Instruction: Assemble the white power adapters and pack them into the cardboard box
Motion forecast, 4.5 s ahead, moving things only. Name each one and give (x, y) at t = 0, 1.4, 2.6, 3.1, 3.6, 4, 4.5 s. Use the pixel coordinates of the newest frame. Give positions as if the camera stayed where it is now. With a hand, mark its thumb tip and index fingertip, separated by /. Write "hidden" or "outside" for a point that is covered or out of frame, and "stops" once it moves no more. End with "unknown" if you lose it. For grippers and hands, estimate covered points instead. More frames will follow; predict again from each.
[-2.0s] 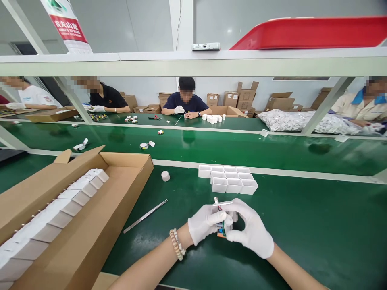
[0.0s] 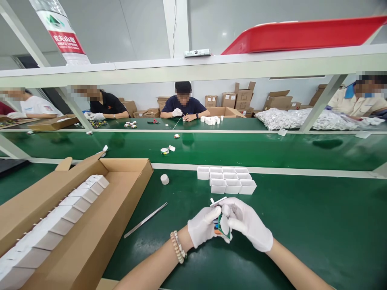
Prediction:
green circuit board with white plug cover: (222, 221) (179, 194) (170, 187) (187, 193) (199, 194) (203, 197) (209, 205)
white plastic adapter housing: (203, 173) (203, 173) hidden (218, 214) (217, 215) (220, 219) (224, 219)
left hand: (220, 208)/(233, 221) (164, 200)/(178, 183) (161, 188)/(176, 176) (191, 199)/(194, 194) (204, 203)/(203, 190) (206, 203)/(209, 191) (216, 222)/(216, 196)
right hand: (225, 215)/(222, 209) (179, 190)/(174, 182) unknown

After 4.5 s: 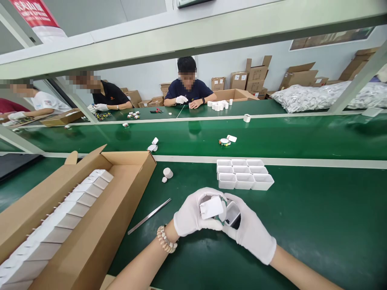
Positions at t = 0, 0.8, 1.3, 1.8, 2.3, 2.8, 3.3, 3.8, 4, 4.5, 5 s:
green circuit board with white plug cover: (215, 209) (223, 222) (225, 229) (229, 228) (229, 228) (227, 227) (225, 227) (225, 227) (226, 230) (228, 237) (228, 234)
white plastic adapter housing: (232, 215) (231, 217) (235, 216) (236, 218) (236, 218) (233, 219) (230, 218) (230, 218) (231, 221) stops
left hand: (224, 230)/(224, 197) (228, 239)/(234, 206) (230, 252)/(234, 212) (235, 251)/(236, 212) (235, 251)/(235, 212) (235, 255)/(235, 210) (232, 251)/(235, 211) (226, 251)/(228, 211) (232, 251)/(234, 212) (235, 253)/(235, 217) (234, 251)/(234, 214)

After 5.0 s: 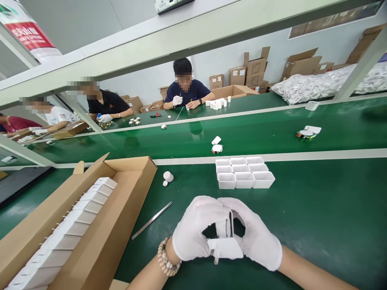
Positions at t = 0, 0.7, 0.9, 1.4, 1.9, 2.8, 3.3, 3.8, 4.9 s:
green circuit board with white plug cover: (224, 238) (227, 227) (229, 225) (220, 229) (228, 234) (226, 241) (225, 236) (224, 231) (235, 240)
white plastic adapter housing: (228, 226) (225, 219) (228, 216) (225, 220) (231, 221) (226, 237) (227, 231) (227, 225) (242, 234)
green circuit board with white plug cover: (216, 147) (216, 147) (216, 147) (216, 147) (216, 147) (216, 147) (261, 148) hidden (286, 166)
left hand: (231, 255)/(229, 217) (237, 252)/(230, 206) (236, 254)/(228, 198) (235, 232)/(238, 215) (232, 229)/(231, 223) (230, 242)/(223, 232) unknown
right hand: (224, 231)/(220, 204) (224, 234)/(219, 206) (225, 229)/(225, 202) (228, 226)/(225, 200) (220, 238)/(216, 200) (214, 231)/(207, 214) (261, 146)/(260, 142) unknown

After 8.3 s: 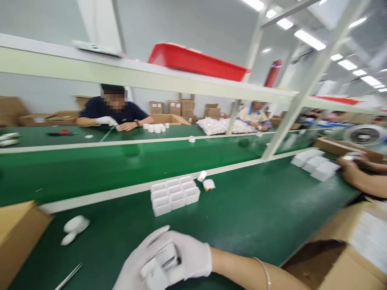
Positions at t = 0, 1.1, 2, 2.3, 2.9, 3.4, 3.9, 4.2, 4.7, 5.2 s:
green circuit board with white plug cover: (157, 271) (152, 258) (146, 244) (145, 244) (173, 249) (171, 261) (172, 260) (169, 260) hidden hidden
white plastic adapter housing: (166, 259) (145, 263) (144, 254) (141, 258) (161, 254) (164, 252) (166, 261) (167, 259) (168, 269) (170, 264)
left hand: (163, 241)/(166, 229) (168, 263)/(158, 225) (147, 232)/(160, 233) (149, 234)/(167, 237) outside/(175, 232) (168, 272)/(163, 263) (170, 278)/(161, 286) (172, 272)/(162, 280) (170, 274)/(163, 282) (163, 284)/(161, 284)
right hand: outside/(150, 251) (165, 273)/(159, 241) (166, 249)/(156, 243) (160, 265)/(151, 266) (162, 271)/(167, 232) (159, 286)/(162, 254) outside/(162, 261) outside/(163, 263) outside/(161, 275) outside/(162, 272)

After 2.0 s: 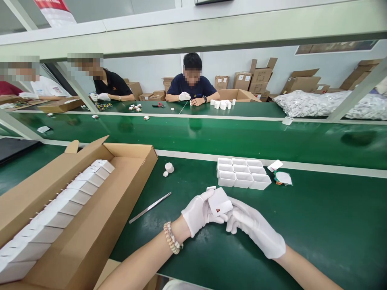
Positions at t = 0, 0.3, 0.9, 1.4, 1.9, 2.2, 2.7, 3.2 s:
green circuit board with white plug cover: (213, 196) (215, 195) (238, 212) (235, 219) (235, 218) (232, 217) hidden hidden
white plastic adapter housing: (220, 202) (222, 205) (240, 211) (239, 210) (242, 219) (240, 218) (238, 224) (239, 222)
left hand: (214, 188)/(224, 193) (218, 190)/(231, 199) (241, 253)/(243, 199) (233, 225)/(228, 216) (239, 232)/(224, 230) (239, 228)/(225, 227) (232, 227)/(223, 228) (226, 230)/(222, 228)
right hand: (233, 208)/(221, 199) (231, 218)/(221, 213) (225, 221)/(230, 195) (223, 229)/(226, 210) (222, 237)/(225, 214) (221, 239)/(225, 216) (220, 239)/(223, 223) (221, 240)/(223, 221)

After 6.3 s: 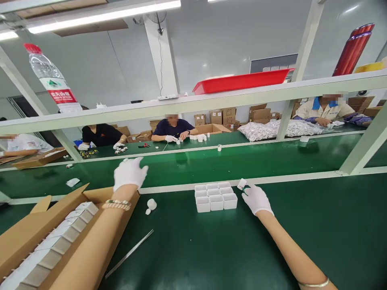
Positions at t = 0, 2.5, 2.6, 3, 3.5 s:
green circuit board with white plug cover: (244, 187) hidden (191, 249) (149, 220) (163, 214)
white plastic adapter housing: (203, 205) (203, 205) (203, 205) (203, 214) (209, 231)

